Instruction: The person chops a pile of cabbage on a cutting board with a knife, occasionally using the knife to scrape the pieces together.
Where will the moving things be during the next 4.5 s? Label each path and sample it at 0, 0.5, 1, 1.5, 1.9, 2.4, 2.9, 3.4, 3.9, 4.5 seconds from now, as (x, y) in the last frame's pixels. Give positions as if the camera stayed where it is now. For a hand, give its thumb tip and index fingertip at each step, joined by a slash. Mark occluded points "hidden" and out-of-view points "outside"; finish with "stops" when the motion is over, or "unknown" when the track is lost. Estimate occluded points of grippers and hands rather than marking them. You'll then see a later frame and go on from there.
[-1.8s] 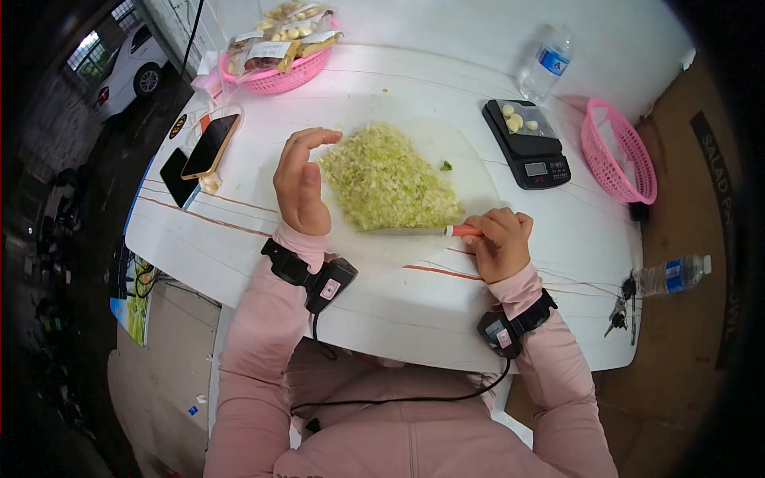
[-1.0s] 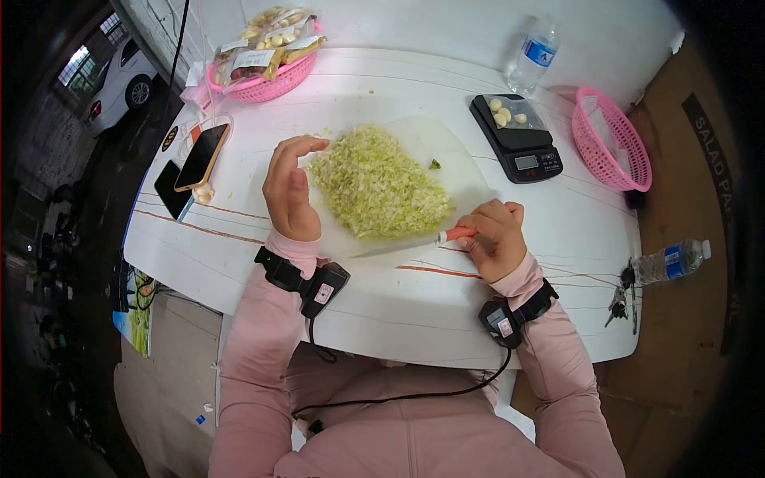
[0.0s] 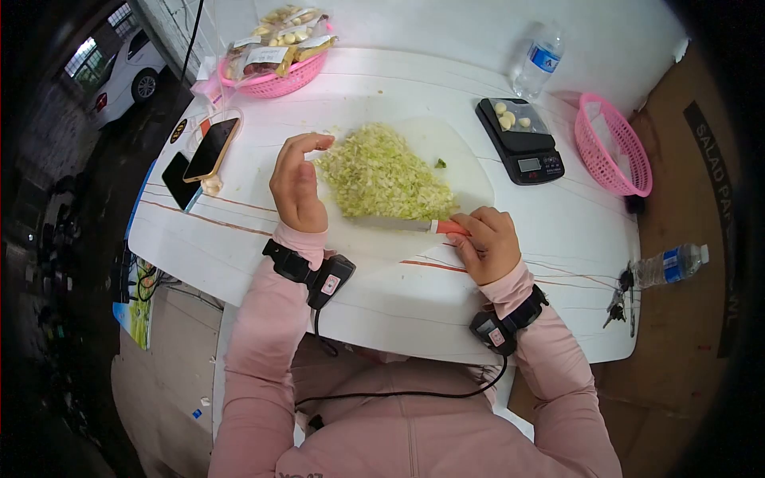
knife with orange-red handle: (411, 225) (432, 212) (428, 216) (431, 224) (424, 231) (428, 221) (422, 226) stops
left hand: (299, 160)/(326, 142) (350, 168)/(347, 149) (375, 187)/(351, 145) (385, 215)/(364, 150) (389, 228)/(370, 154) (385, 222)/(354, 140) (382, 229)/(348, 138) (382, 229)/(353, 137) unknown
right hand: (454, 239)/(456, 222) (476, 225)/(478, 210) (471, 228)/(473, 212) (476, 233)/(477, 216) (468, 242)/(466, 227) (471, 233)/(474, 217) (467, 236)/(467, 218) (464, 234)/(461, 220) (464, 236)/(461, 219) (458, 239)/(458, 225)

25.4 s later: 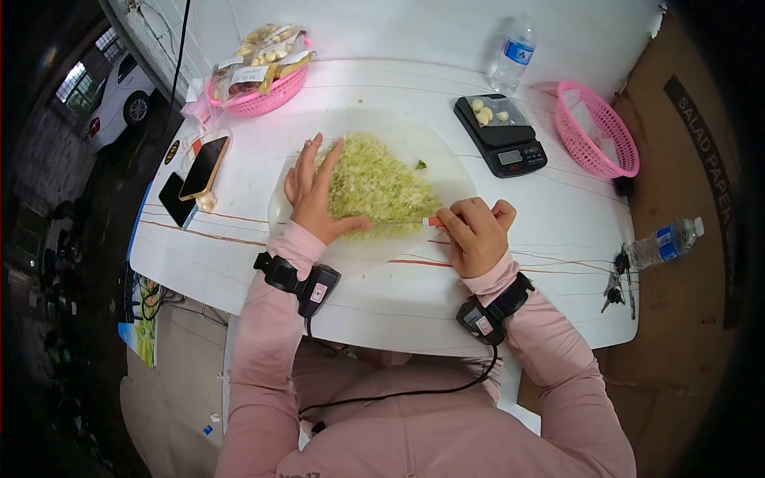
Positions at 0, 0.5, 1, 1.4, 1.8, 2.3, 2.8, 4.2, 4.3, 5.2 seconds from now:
knife with orange-red handle: (403, 222) (405, 221) (406, 228) (406, 219) (407, 218) (405, 224) (404, 221) (417, 181) (415, 183) (406, 198)
right hand: (451, 229)/(442, 214) (445, 227)/(439, 216) (446, 235)/(440, 224) (449, 224)/(444, 214) (447, 221)/(441, 215) (451, 228)/(443, 218) (444, 227)/(441, 217) (441, 220)/(438, 208) (440, 221)/(437, 207) (433, 228)/(424, 218)

